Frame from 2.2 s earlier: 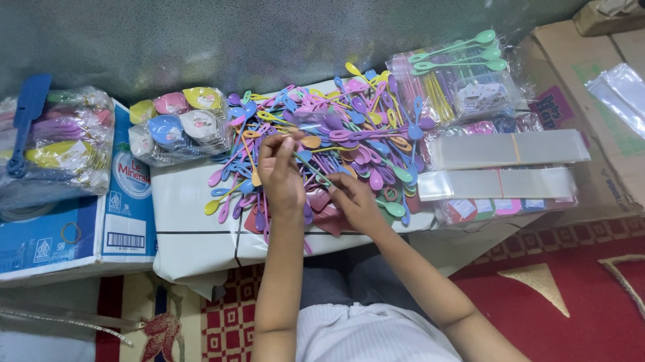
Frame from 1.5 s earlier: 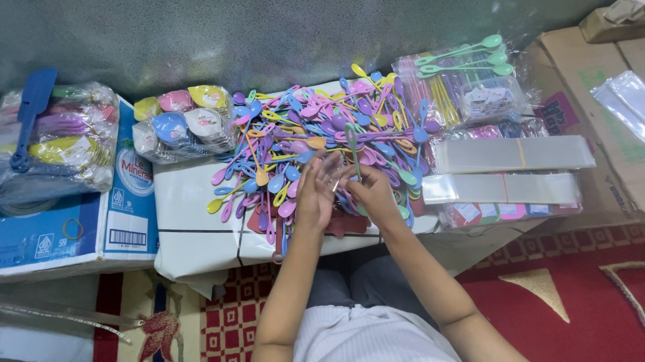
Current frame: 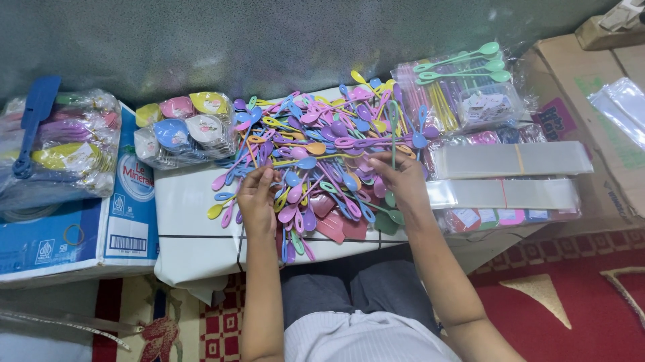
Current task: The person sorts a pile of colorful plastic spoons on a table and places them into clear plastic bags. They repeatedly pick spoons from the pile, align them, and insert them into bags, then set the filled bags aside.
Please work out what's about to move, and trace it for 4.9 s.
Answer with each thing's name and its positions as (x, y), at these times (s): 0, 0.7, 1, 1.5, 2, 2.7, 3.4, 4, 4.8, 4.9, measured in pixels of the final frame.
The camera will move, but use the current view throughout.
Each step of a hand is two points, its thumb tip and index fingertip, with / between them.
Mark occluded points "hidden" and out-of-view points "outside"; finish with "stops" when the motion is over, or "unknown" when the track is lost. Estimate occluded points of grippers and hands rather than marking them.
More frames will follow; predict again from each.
mint green long-handled plastic spoon: (393, 139) (394, 140) (386, 144) (374, 152) (407, 130) (415, 150) (373, 162) (345, 160) (328, 167) (324, 168)
narrow clear plastic bag: (322, 166) (317, 166) (319, 170) (312, 180) (296, 180) (296, 183) (298, 178) (288, 177) (317, 168) (317, 168)
left hand: (268, 171)/(267, 165) (264, 169)/(266, 179) (276, 169)/(287, 162) (318, 170)/(316, 169) (301, 166)/(299, 169) (307, 169)/(304, 171) (314, 169)/(310, 168) (289, 169)/(286, 168) (311, 167)/(305, 165) (313, 168)/(307, 165)
right hand: (369, 163)/(370, 157) (371, 158)/(373, 157) (361, 160)/(364, 162) (353, 168)/(355, 167) (394, 153)/(385, 149) (410, 152)/(407, 145) (368, 162)/(368, 161) (401, 154)/(411, 147) (384, 161)/(389, 157) (381, 163)/(385, 159)

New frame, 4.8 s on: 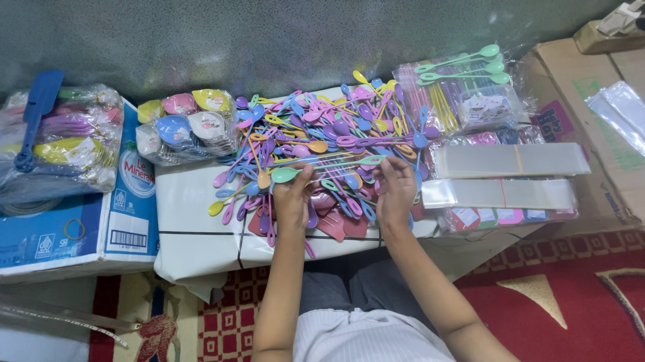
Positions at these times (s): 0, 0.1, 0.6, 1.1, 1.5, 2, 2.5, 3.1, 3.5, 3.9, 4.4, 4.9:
mint green long-handled plastic spoon: (329, 167) (325, 168) (327, 168) (314, 169) (308, 171) (305, 174) (295, 175) (295, 177) (295, 178) (289, 175) (281, 174) (298, 142)
narrow clear plastic bag: (317, 168) (318, 168) (325, 168) (318, 168) (315, 170) (311, 174) (303, 175) (304, 177) (303, 177) (298, 175) (286, 173) (298, 140)
left hand: (312, 167)/(305, 165) (313, 168)/(307, 165) (263, 167)/(262, 156) (265, 169)/(267, 159) (268, 165)/(269, 157) (269, 165)/(271, 158) (271, 165)/(273, 158) (276, 165)/(278, 159) (276, 166)/(280, 159) (292, 165)/(293, 158) (295, 167)/(284, 155) (328, 172)/(316, 165)
right hand: (384, 161)/(389, 157) (381, 163)/(384, 160) (383, 164)/(386, 162) (392, 163)/(373, 162) (388, 163)/(369, 162) (378, 165)/(360, 168) (371, 171)/(355, 171) (351, 188)/(353, 181) (349, 189)/(351, 182) (344, 189)/(344, 178) (371, 175)/(381, 164) (342, 186)/(344, 176)

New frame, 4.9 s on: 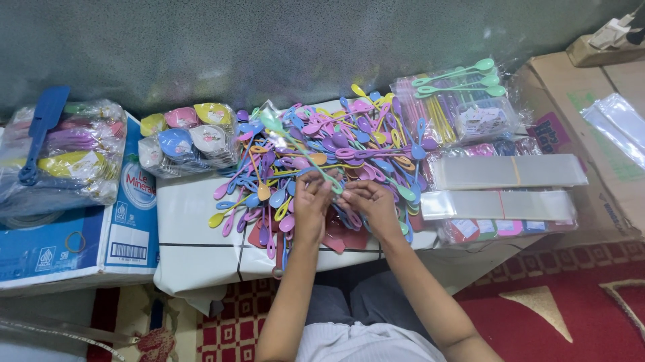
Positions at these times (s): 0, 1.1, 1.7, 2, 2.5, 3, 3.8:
mint green long-handled plastic spoon: (300, 151) (363, 160) (458, 67) (452, 74) (455, 72) (460, 68) (484, 71)
narrow clear plastic bag: (300, 149) (363, 158) (458, 68) (452, 74) (456, 72) (462, 68) (486, 71)
left hand: (330, 181)/(318, 173) (332, 191)/(339, 182) (301, 189)/(303, 184) (301, 192)/(302, 186) (300, 192)/(302, 186) (300, 191)/(302, 186) (296, 188)/(303, 186)
right hand: (343, 194)/(345, 184) (348, 181)/(341, 180) (448, 69)/(449, 69) (441, 104)/(448, 88) (427, 117)/(422, 97) (418, 119)/(418, 90) (421, 113)/(412, 83)

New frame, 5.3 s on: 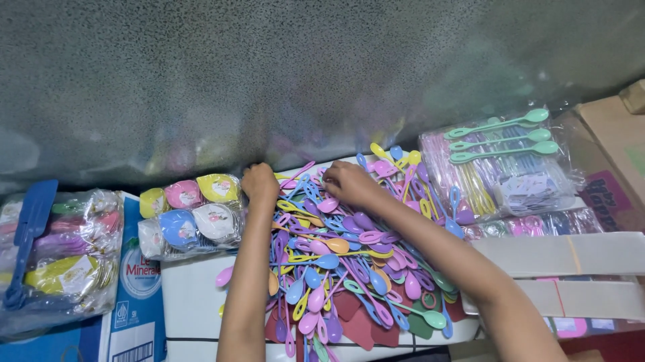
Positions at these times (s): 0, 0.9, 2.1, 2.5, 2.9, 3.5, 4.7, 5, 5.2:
mint green long-handled plastic spoon: hidden (327, 168) (352, 164) (344, 170) (339, 169) (336, 170) (358, 171) (332, 169) (332, 167)
left hand: (267, 179)/(265, 177) (316, 182)/(316, 176) (308, 174)/(306, 171) (305, 174)/(302, 174) (283, 166)/(283, 165) (302, 165)/(284, 162) (307, 163)/(304, 169) (274, 162)/(275, 171) (277, 159)/(278, 170)
right hand: (325, 185)/(325, 182) (358, 147)/(353, 142) (382, 165)/(381, 144) (326, 180)/(314, 169) (389, 166)/(374, 161) (384, 177)/(378, 181) (326, 176)/(318, 166) (350, 169)/(347, 165) (357, 171)/(353, 163)

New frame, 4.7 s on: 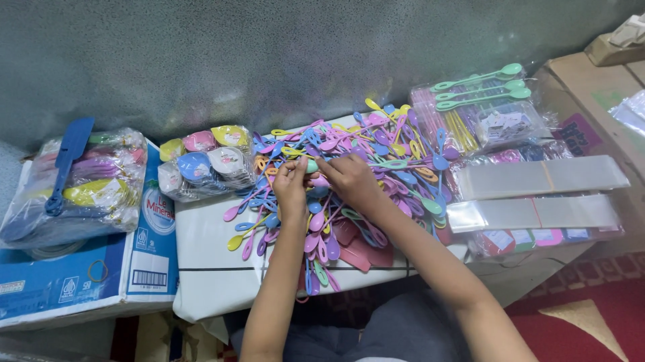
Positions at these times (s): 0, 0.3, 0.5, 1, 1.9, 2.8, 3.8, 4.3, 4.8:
mint green long-handled plastic spoon: (355, 165) (330, 163) (330, 161) (351, 161) (361, 148) (355, 134) (369, 171) (372, 152) (336, 160)
left hand: (305, 158)/(303, 164) (274, 158)/(275, 167) (277, 155)/(278, 166) (351, 165)/(343, 151) (327, 155)/(327, 148) (329, 144)/(303, 149) (374, 173)/(338, 130) (365, 160)/(354, 131) (339, 158)/(332, 159)
right hand: (324, 169)/(316, 161) (347, 162)/(344, 159) (354, 164)/(350, 156) (366, 161)/(362, 159) (409, 131)/(413, 132) (398, 137)/(403, 131) (412, 157)/(399, 160) (414, 146)/(405, 143) (393, 152)/(391, 151)

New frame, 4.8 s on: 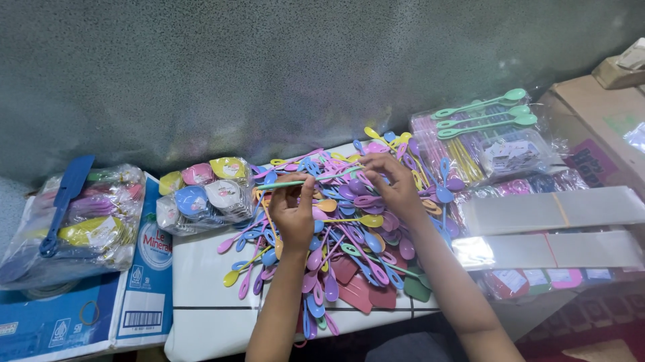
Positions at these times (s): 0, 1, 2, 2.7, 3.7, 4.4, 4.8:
mint green long-handled plastic spoon: (310, 180) (334, 180) (347, 166) (348, 152) (348, 176) (326, 172) (338, 170)
left hand: (312, 179)/(306, 179) (307, 188)/(306, 183) (321, 173)/(318, 168) (322, 163)/(318, 161) (343, 176)/(343, 172) (306, 175)/(317, 174) (323, 167)/(340, 165)
right hand: (364, 172)/(364, 171) (369, 167)/(362, 157) (400, 157)/(397, 143) (398, 170)/(405, 146) (385, 178)/(397, 169) (464, 244)/(464, 229) (469, 251)/(460, 243)

